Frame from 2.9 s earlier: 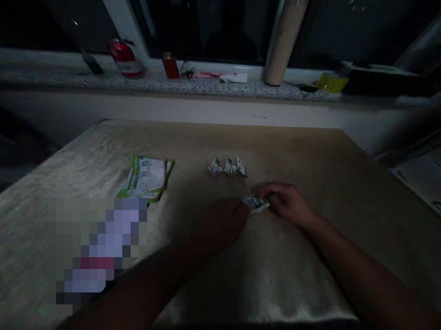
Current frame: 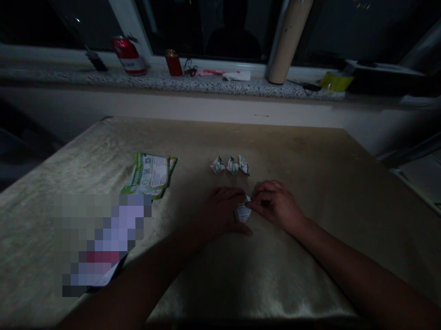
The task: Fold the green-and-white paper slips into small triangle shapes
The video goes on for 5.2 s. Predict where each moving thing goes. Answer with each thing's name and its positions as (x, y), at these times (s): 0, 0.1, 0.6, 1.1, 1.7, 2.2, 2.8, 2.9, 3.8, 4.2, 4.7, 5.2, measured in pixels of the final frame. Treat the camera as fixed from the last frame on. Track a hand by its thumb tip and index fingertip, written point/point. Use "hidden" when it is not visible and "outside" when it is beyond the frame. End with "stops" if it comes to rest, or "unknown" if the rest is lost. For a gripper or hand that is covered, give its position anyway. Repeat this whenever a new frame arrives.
left hand: (251, 237)/(247, 201) (249, 241)/(248, 201) (247, 246)/(247, 201) (248, 247)/(247, 202) (243, 240)/(239, 202) (239, 221)/(239, 210) (241, 217)/(241, 213) (241, 214)/(238, 214) (236, 208)/(234, 211) (236, 206)/(231, 208) stops
right hand: (248, 206)/(252, 204) (248, 209)/(252, 203) (246, 224)/(252, 203) (247, 214)/(252, 203) (247, 231)/(247, 205) (254, 225)/(250, 213) (255, 221)/(251, 216) (255, 219)/(250, 216) (256, 212)/(259, 214) stops

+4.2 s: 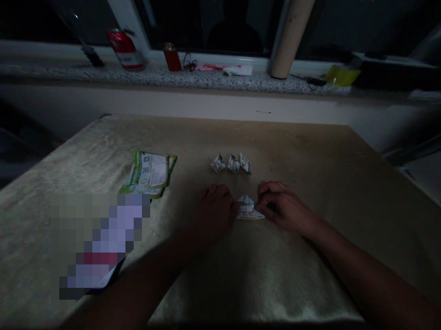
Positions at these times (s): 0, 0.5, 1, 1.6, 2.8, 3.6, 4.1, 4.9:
right hand: (258, 208)/(261, 211) (258, 208)/(263, 212) (257, 211)/(262, 211) (253, 207)/(256, 209) (250, 207)/(257, 209) (248, 208)/(253, 210) (251, 207)/(257, 210) (261, 209)/(266, 211)

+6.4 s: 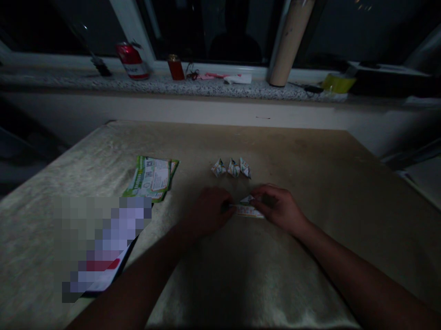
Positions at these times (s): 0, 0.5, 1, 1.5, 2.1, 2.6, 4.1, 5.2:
left hand: (234, 209)/(232, 207) (236, 219)/(234, 219) (237, 219)/(237, 220) (235, 214)/(231, 213) (239, 218)/(233, 213) (234, 216)/(230, 211) (229, 214)/(230, 209) (237, 217)/(232, 209)
right hand: (252, 201)/(251, 197) (261, 219)/(255, 220) (247, 222)/(240, 218) (246, 221)/(240, 218) (246, 222)/(240, 220) (246, 222)/(239, 219) (255, 222)/(252, 198) (256, 222)/(257, 204)

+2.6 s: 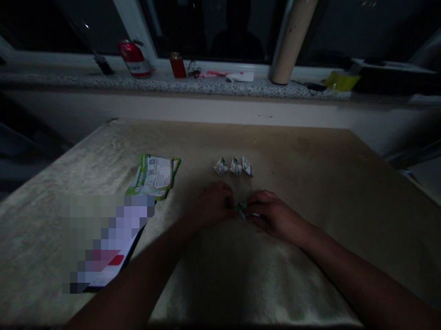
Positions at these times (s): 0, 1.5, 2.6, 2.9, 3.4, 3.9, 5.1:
left hand: (236, 214)/(231, 209) (231, 212)/(232, 207) (238, 215)/(234, 207) (238, 216)/(232, 209) (238, 215)/(232, 208) (251, 221)/(249, 208) (250, 210)/(247, 208)
right hand: (248, 220)/(241, 217) (257, 220)/(254, 196) (258, 220)/(259, 202) (260, 216)/(263, 203) (267, 212)/(264, 206) (264, 214)/(263, 209) (261, 203)/(261, 196)

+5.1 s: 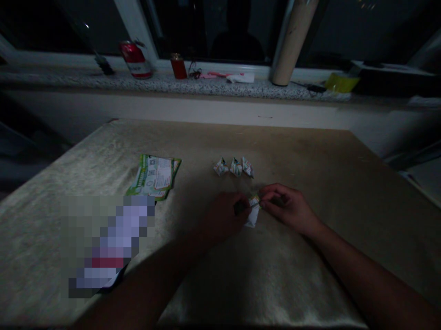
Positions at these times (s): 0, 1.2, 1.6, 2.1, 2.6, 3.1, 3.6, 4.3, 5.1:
green-and-white folded paper slip: (253, 211) (249, 224) (249, 224) (250, 224) (250, 224) (250, 226) stops
left hand: (250, 210)/(247, 209) (258, 216)/(248, 223) stops
right hand: (261, 203)/(262, 196) (262, 216)/(257, 217) (260, 216)/(257, 216) (258, 216)/(259, 217) (258, 215)/(260, 218) (261, 210)/(265, 223) (260, 215)/(269, 222) (259, 212)/(270, 224) (259, 215)/(272, 225)

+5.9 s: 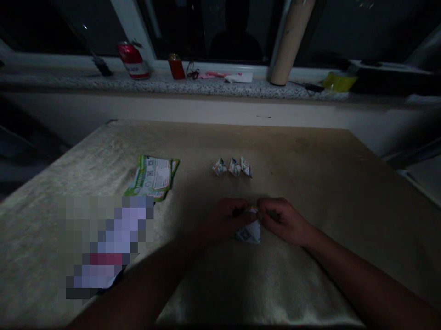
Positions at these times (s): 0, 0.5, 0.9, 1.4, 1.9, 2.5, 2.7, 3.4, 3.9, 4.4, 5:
green-and-white folded paper slip: (250, 228) (250, 229) (250, 229) (253, 238) (254, 237) (248, 212) (253, 212) (247, 198) (249, 203) (251, 207) (247, 210)
left hand: (258, 217)/(247, 223) (258, 217)/(245, 224) (257, 217)/(245, 223) (262, 225)/(244, 231) (262, 222)/(247, 229) (252, 202)/(248, 207) (257, 211)/(256, 209) (252, 205)/(249, 199) (255, 209)/(249, 204) (241, 220)/(246, 196) (239, 221)/(240, 212)
right hand: (258, 217)/(271, 224) (258, 217)/(272, 225) (262, 223)/(269, 227) (259, 220)/(274, 229) (261, 218)/(276, 228) (257, 214)/(270, 223) (263, 203)/(270, 216) (258, 214)/(265, 223) (263, 210)/(271, 222) (263, 204)/(277, 217) (254, 226)/(252, 217)

